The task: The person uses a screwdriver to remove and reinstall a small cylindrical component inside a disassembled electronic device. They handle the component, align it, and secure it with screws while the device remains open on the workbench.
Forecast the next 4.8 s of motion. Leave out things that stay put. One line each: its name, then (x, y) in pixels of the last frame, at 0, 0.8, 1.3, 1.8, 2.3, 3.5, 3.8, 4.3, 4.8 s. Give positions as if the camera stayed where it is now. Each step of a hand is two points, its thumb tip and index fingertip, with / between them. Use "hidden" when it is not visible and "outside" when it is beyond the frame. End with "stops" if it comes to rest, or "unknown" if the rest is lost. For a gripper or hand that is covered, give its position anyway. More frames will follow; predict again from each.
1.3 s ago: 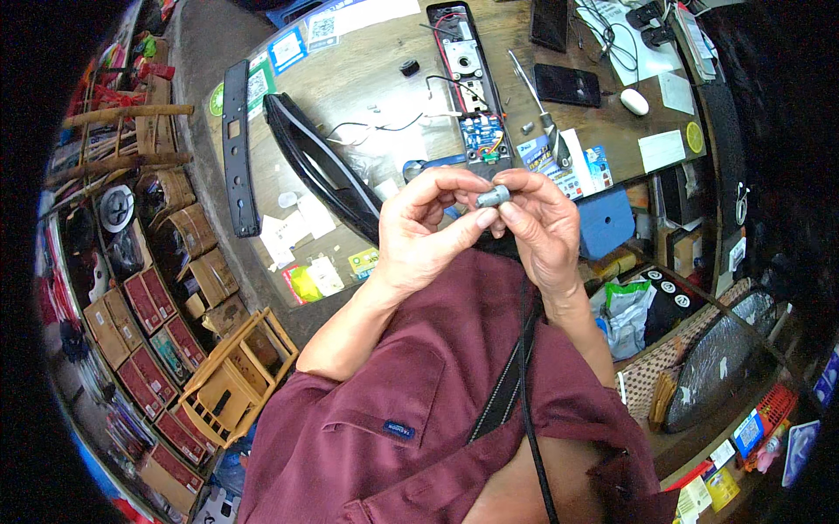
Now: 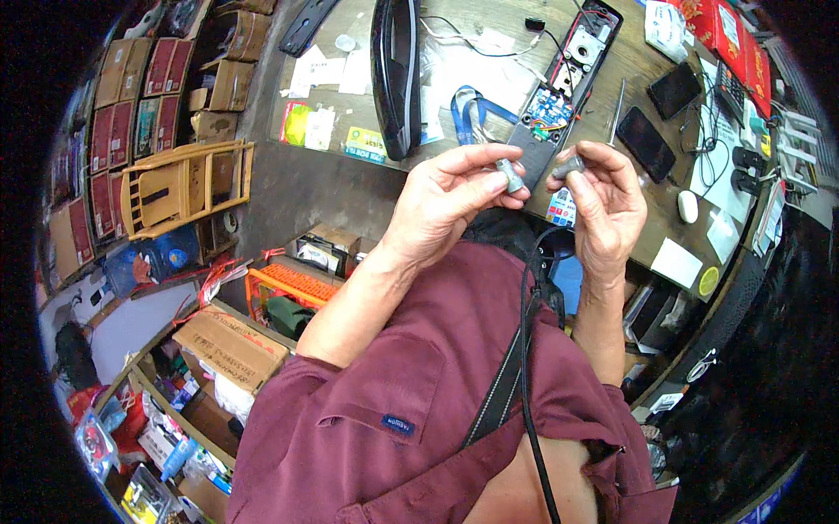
dull gray stepped metal cylinder: (509, 174) (373, 186) (369, 214) (387, 221) (381, 220) (370, 193) (380, 198) (389, 191) (395, 189)
shiny silver metal cylinder: (568, 166) (396, 181) (398, 203) (411, 211) (414, 207) (409, 195) (398, 197) (406, 188) (409, 187)
left hand: (496, 176)/(512, 149) (373, 208)/(377, 157) (373, 240)/(369, 186) (396, 247)/(390, 195) (393, 231)/(379, 192) (374, 222)/(374, 153) (383, 223)/(378, 162) (394, 217)/(393, 156) (400, 214)/(398, 156)
right hand: (574, 180)/(578, 151) (402, 214)/(410, 184) (404, 231)/(413, 204) (420, 238)/(430, 213) (431, 227)/(432, 200) (411, 227)/(433, 189) (402, 229)/(423, 189) (420, 213)/(429, 187) (422, 212)/(429, 189)

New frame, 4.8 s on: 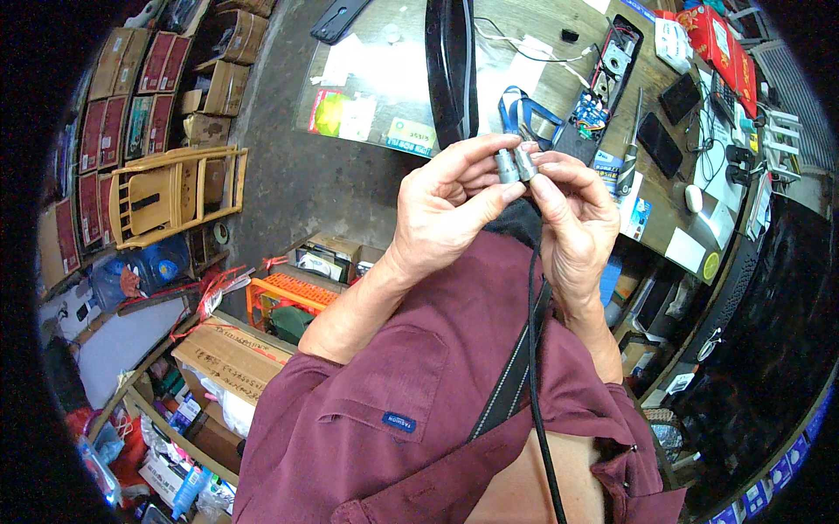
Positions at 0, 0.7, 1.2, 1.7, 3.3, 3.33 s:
dull gray stepped metal cylinder: (506, 166) (575, 182) (591, 96) hidden (586, 66) (586, 66)
shiny silver metal cylinder: (524, 164) (589, 177) (667, 175) (657, 119) (639, 96) (639, 97)
left hand: (511, 190)/(510, 135) (574, 199)/(579, 158) (597, 104)/(593, 82) (582, 41)/(581, 46) (603, 73)/(601, 71) (603, 73)/(601, 71)
right hand: (538, 188)/(546, 167) (600, 190)/(603, 171) (673, 185)/(674, 174) (661, 127)/(665, 121) (641, 103)/(647, 94) (641, 104)/(647, 94)

